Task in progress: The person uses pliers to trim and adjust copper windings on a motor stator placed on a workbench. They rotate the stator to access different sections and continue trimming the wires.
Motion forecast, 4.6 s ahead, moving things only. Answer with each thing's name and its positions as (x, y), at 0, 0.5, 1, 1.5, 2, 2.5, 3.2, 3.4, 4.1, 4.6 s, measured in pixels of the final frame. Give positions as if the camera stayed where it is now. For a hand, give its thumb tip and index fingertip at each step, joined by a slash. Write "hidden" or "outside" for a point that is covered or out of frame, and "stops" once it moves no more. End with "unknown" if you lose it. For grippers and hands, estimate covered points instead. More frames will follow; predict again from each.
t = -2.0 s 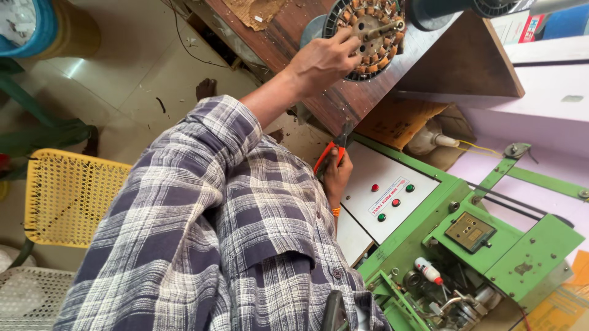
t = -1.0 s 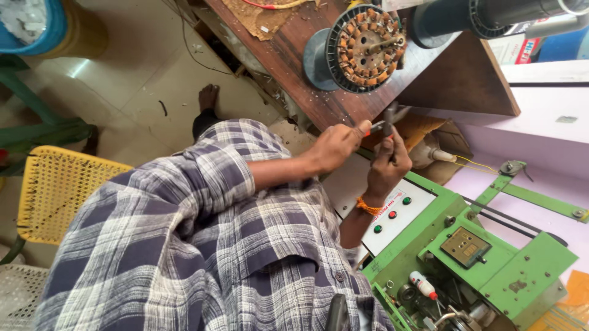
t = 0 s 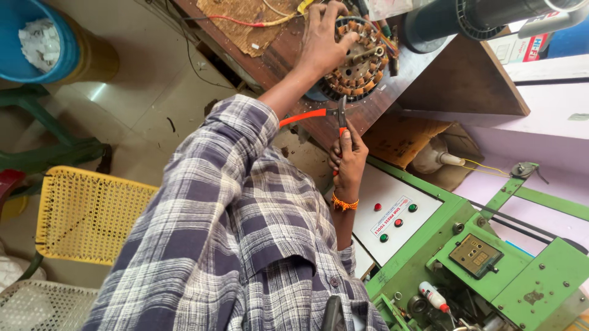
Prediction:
orange-handled cutting pliers: (338, 116) (337, 112) (337, 102) (337, 109) (337, 109) (333, 109) (333, 106) (341, 104) (336, 164) (368, 184)
copper-wound motor stator: (355, 58) (355, 60) (359, 51) (358, 60) (359, 57) (359, 57) (359, 57) (359, 57) (357, 59) (350, 70)
left hand: (352, 35)/(343, 9) (356, 41)/(356, 22) (359, 31)/(359, 12) (367, 42)/(372, 20) (305, 57)/(300, 41) (293, 146)/(293, 143) (326, 136)/(315, 131) (320, 106)/(316, 102) (330, 80)/(340, 74) (327, 88)/(340, 82)
right hand: (345, 131)/(341, 119) (344, 127)/(326, 127) (342, 120)/(352, 115) (345, 125)/(352, 120) (350, 132)/(345, 123) (342, 121)/(304, 115) (297, 140)/(319, 119) (325, 111)/(329, 109) (332, 167)/(326, 164) (375, 199)/(369, 176)

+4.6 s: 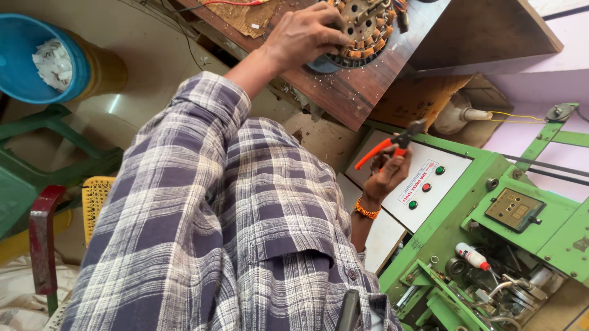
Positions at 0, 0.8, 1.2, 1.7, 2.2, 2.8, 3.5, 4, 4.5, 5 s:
orange-handled cutting pliers: (394, 144) (378, 108) (353, 90) (343, 85) (345, 82) (340, 77) (346, 83) (345, 82) (344, 87) (340, 93)
left hand: (338, 52)/(351, 41) (360, 101)/(362, 124) (346, 50)/(338, 23) (345, 20)/outside (346, 20)/outside (347, 12)/outside (350, 20)/(343, 6) (297, 81)/(292, 74) (320, 122)/(310, 118) (409, 169)/(416, 163)
right hand: (403, 157)/(394, 136) (386, 118)/(381, 104) (361, 106)/(353, 97) (357, 102)/(343, 94) (363, 98)/(346, 93) (353, 90)/(342, 87) (355, 99)/(358, 81) (354, 105)/(350, 87) (352, 95)/(317, 92) (331, 98)/(327, 102)

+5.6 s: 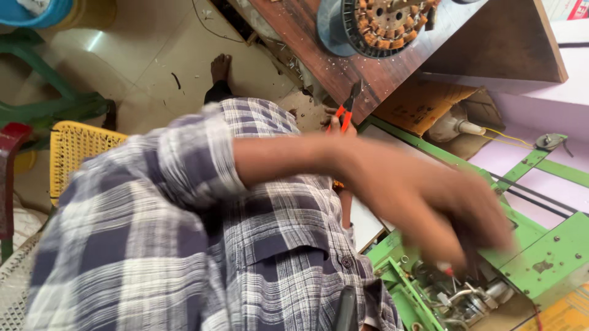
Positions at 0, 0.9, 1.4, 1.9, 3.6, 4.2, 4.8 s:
orange-handled cutting pliers: (347, 108) (389, 97) (366, 75) (362, 72) (365, 79) stops
left hand: (439, 255)/(433, 244) (381, 89)/(368, 108) (372, 26)/outside outside outside (330, 125)/(316, 117) (352, 90)/(351, 82)
right hand: (334, 120)/(335, 113) (389, 114)/(391, 100) (375, 94)/(369, 82) (374, 92)/(355, 88) (383, 103)/(376, 85) (371, 94)/(336, 80) (356, 85)/(337, 71)

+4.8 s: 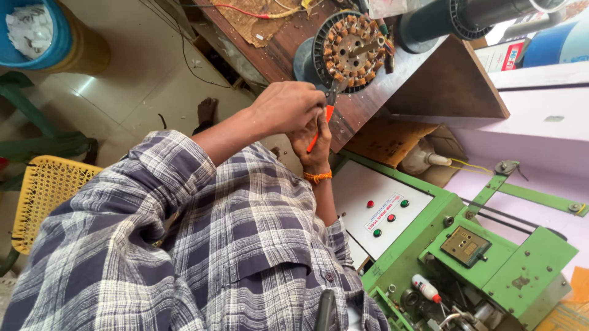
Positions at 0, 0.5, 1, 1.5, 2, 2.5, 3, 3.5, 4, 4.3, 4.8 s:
orange-handled cutting pliers: (329, 105) (334, 114) (314, 184) (323, 172) (320, 174) (322, 177) (327, 149) outside outside stops
copper-wound motor stator: (355, 51) (355, 51) (349, 59) (342, 58) (341, 56) (344, 56) (354, 46) (354, 46) (354, 46) (352, 56) (386, 86)
left hand: (318, 111)/(316, 106) (317, 92)/(321, 81) (328, 79)/(334, 77) (325, 83)/(328, 76) (315, 72)/(324, 75) (322, 83)/(325, 76) (279, 114)/(274, 113) (213, 4)/(208, 17) (309, 28)/(308, 27) (365, 71)/(378, 45) (400, 42)/(394, 37)
right hand: (324, 114)/(306, 103) (328, 120)/(336, 114) (305, 188)/(307, 181) (314, 172)/(315, 164) (313, 176)/(313, 168) (313, 179)/(314, 172) (321, 153)/(317, 146) (247, 11)/outside (268, 150)/(271, 148) (290, 174)/(292, 172) (394, 141)/(386, 117)

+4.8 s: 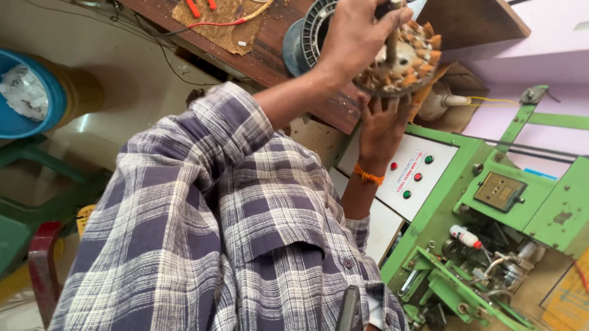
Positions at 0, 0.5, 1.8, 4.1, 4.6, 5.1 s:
copper-wound motor stator: (398, 57) (405, 68) (346, 41) (343, 45) stops
left hand: (405, 11)/(397, 4) (389, 34)/(387, 35) (275, 20)/(297, 49) unknown
right hand: (416, 112)/(402, 87) (441, 81)/(435, 41) (321, 73)/(346, 18) (379, 135)/(373, 130) (442, 140)/(423, 132) (425, 131)/(420, 108)

